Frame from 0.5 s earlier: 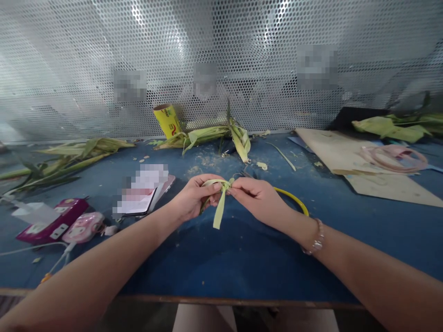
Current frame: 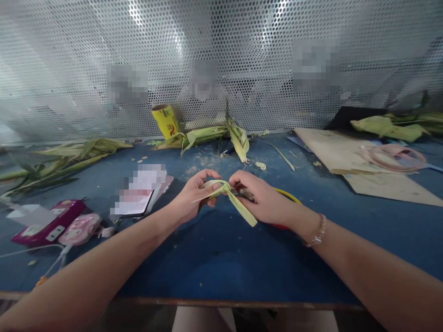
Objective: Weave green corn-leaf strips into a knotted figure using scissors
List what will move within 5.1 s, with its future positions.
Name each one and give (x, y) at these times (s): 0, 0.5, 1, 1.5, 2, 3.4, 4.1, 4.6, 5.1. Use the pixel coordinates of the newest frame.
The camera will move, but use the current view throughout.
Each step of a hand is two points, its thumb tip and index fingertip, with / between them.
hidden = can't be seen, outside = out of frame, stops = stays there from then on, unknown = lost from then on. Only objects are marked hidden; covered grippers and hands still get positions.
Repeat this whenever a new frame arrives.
left hand: (224, 183)/(219, 178) (217, 183)/(212, 174) (229, 195)/(226, 191) (228, 191)/(227, 189) (224, 180)/(224, 181) (223, 186)/(214, 189) (222, 180)/(220, 198) (229, 203)/(227, 192) (230, 201)/(221, 199)
right hand: (233, 194)/(231, 191) (232, 189)/(234, 194) (231, 193)/(234, 205) (232, 190)/(233, 202) (247, 176)/(237, 179) (228, 194)/(225, 199) (227, 196)/(229, 199) (230, 196)/(233, 205) (230, 197)/(228, 209)

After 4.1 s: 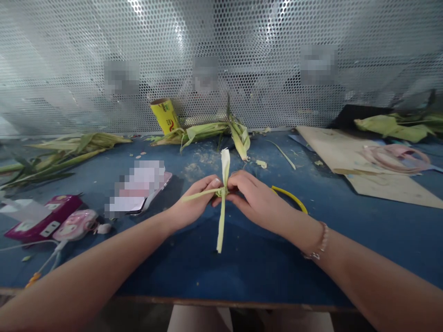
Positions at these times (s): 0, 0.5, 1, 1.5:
left hand: (221, 178)/(218, 196) (228, 202)/(226, 191) (229, 201)/(220, 198) (230, 194)/(224, 193)
right hand: (226, 195)/(228, 197) (229, 195)/(231, 204) (229, 196)/(227, 208) (231, 193)/(224, 198)

